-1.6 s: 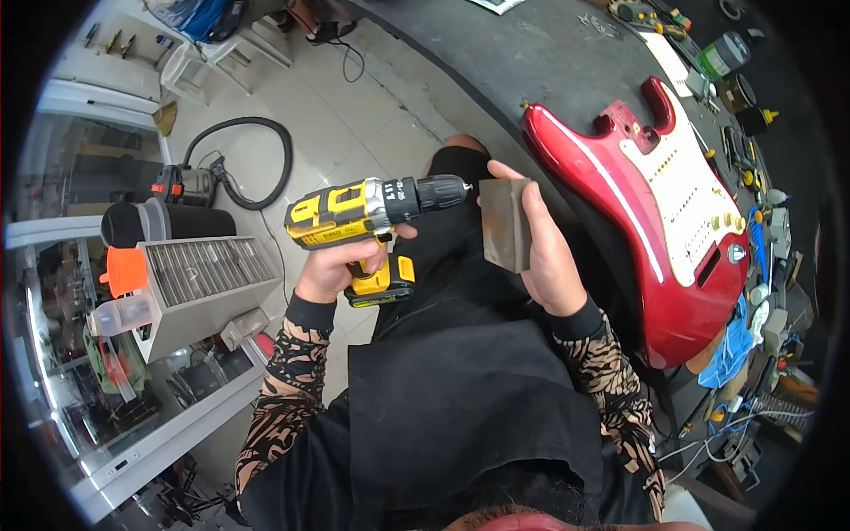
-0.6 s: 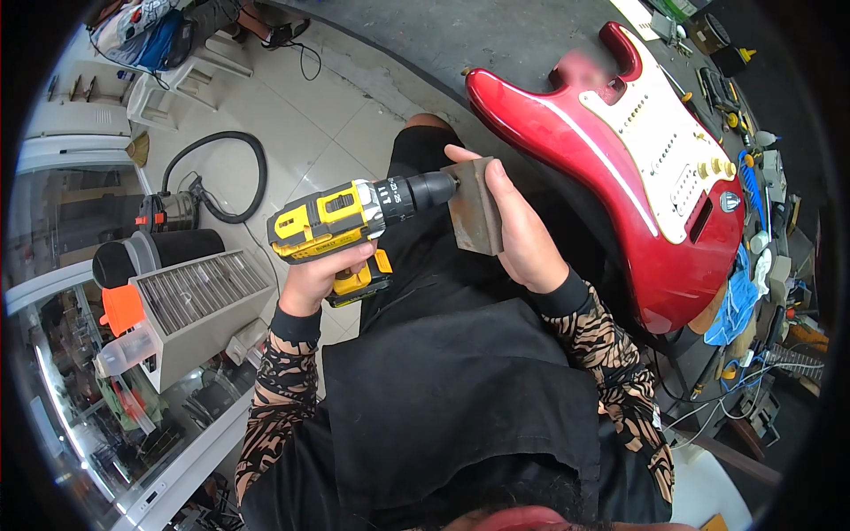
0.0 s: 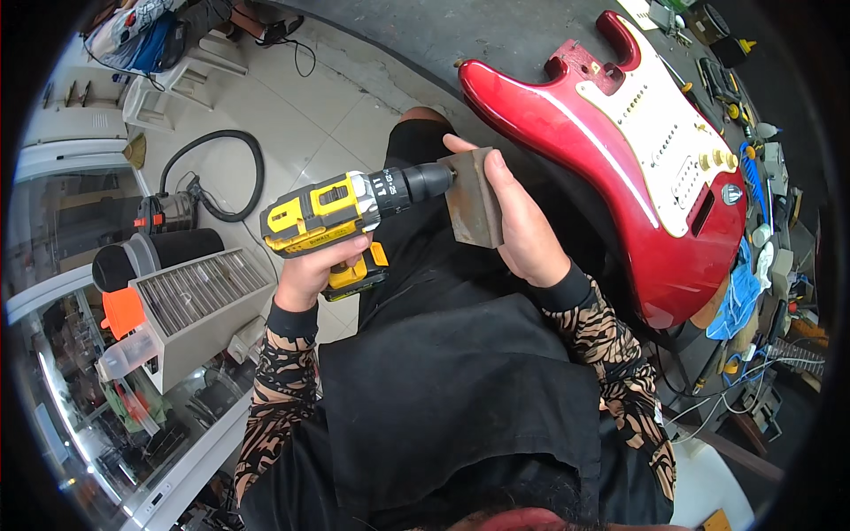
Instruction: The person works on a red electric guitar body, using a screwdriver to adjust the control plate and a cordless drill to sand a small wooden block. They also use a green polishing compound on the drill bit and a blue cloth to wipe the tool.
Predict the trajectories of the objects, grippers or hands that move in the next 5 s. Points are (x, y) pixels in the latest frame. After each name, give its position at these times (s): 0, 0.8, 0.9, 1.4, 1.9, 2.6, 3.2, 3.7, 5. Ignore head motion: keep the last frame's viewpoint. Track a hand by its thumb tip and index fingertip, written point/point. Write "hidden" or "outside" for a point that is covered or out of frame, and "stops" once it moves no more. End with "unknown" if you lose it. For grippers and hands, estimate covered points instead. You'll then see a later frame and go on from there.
brown rectangular sanding block: (473, 198) (479, 194) (477, 194) (478, 196) (482, 198) (488, 201) stops
left hand: (360, 243)/(362, 220) (356, 245)/(364, 216) (354, 245)/(364, 215) (355, 242)/(365, 217) (358, 241)/(368, 218) (361, 235)/(372, 211) stops
right hand: (497, 150)/(448, 143) (504, 148)/(452, 140) (505, 146)/(451, 139) (502, 149)/(446, 144) (503, 153)/(450, 150) (512, 153)/(458, 146) (506, 156)/(456, 151) (508, 160)/(464, 146) (523, 154)/(466, 146)

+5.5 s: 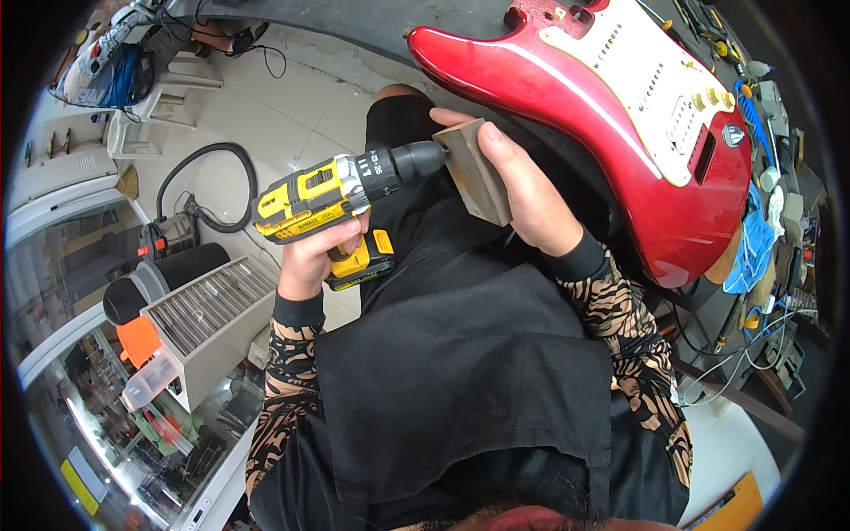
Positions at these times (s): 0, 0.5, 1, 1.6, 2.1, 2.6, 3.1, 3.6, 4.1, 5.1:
yellow and black cordless drill: (333, 191) (334, 193) (339, 194) (340, 197) (351, 204) (358, 193) (356, 196) (352, 188) (344, 186) (330, 190)
left hand: (350, 228)/(359, 199) (348, 231)/(361, 201) (352, 232)/(364, 202) (359, 231)/(363, 205) (366, 234)/(364, 216) (374, 228)/(371, 203) (371, 231)/(370, 207) (368, 225)/(367, 197) (359, 224)/(361, 201) (340, 225)/(351, 205)

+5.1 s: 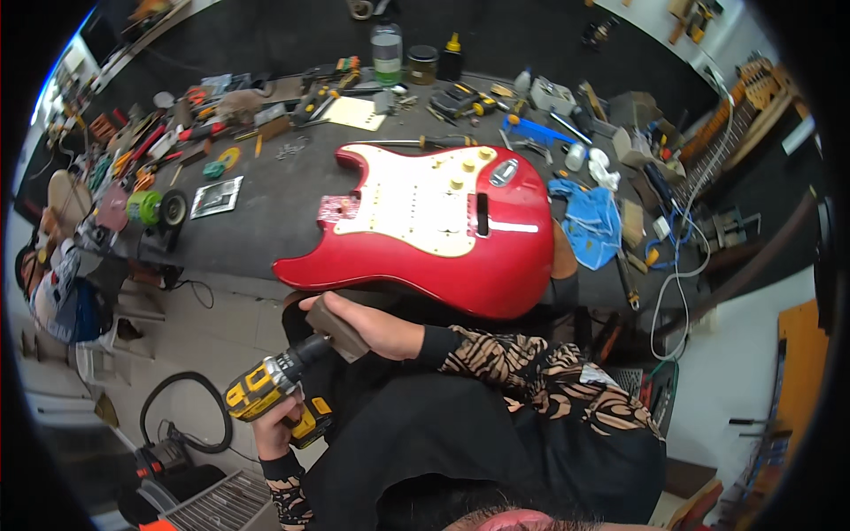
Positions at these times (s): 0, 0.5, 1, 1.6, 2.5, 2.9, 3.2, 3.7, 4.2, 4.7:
yellow and black cordless drill: (272, 381) (264, 380) (260, 384) (270, 400) (183, 343) (127, 328) (133, 371) (137, 394) (154, 391) (162, 391)
brown rectangular sanding block: (337, 331) (335, 332) (339, 332) (337, 352) (251, 200) (241, 200) hidden hidden hidden hidden
left hand: (288, 402)/(291, 387) (279, 402)/(282, 382) (279, 402)/(282, 389) (293, 420)/(286, 394) (190, 367)/(188, 321) (134, 350)/(145, 329) (141, 390)/(137, 356) (146, 409)/(149, 384) (166, 402)/(167, 380) (177, 395)/(162, 376)
right hand: (327, 293)/(301, 313) (320, 297)/(295, 320) (323, 299)/(305, 311) (333, 311)/(306, 314) (267, 211)/(255, 177) (262, 209)/(241, 178) (162, 222)/(150, 217) (171, 222)/(174, 218) (182, 213)/(182, 217) (174, 223)/(175, 226)

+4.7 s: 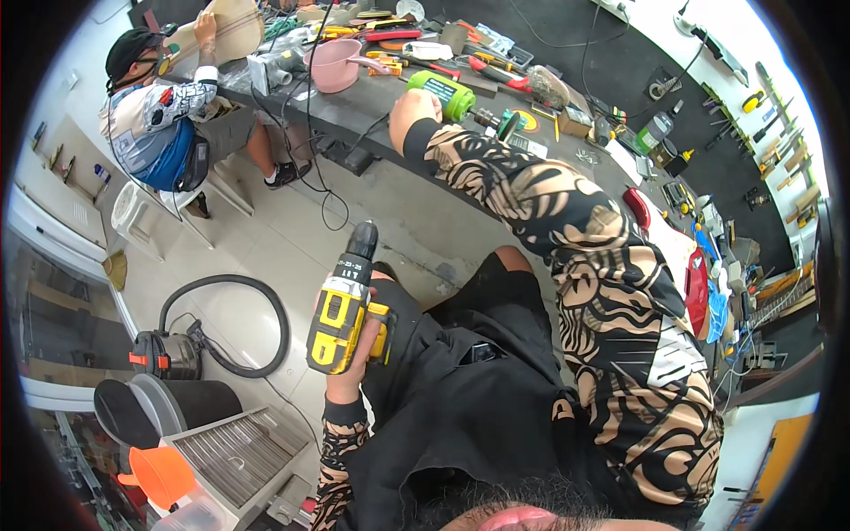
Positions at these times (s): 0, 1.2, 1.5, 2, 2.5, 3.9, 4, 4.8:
yellow and black cordless drill: (343, 308) (407, 274) (401, 284) (401, 286) (408, 283) (486, 216) stops
green polishing compound lump: hidden (515, 160) (497, 161) (492, 162) (488, 162) (508, 221) stops
left hand: (375, 322)/(352, 289) (431, 283)/(402, 239) (424, 291)/(395, 248) (426, 294)/(397, 251) (434, 291)/(401, 246) (469, 226)/(478, 192) stops
right hand: (424, 131)/(424, 134) (516, 162)/(522, 159) (495, 171)/(505, 160) (490, 171)/(500, 160) (488, 171)/(497, 162) (497, 216)/(500, 209) stops

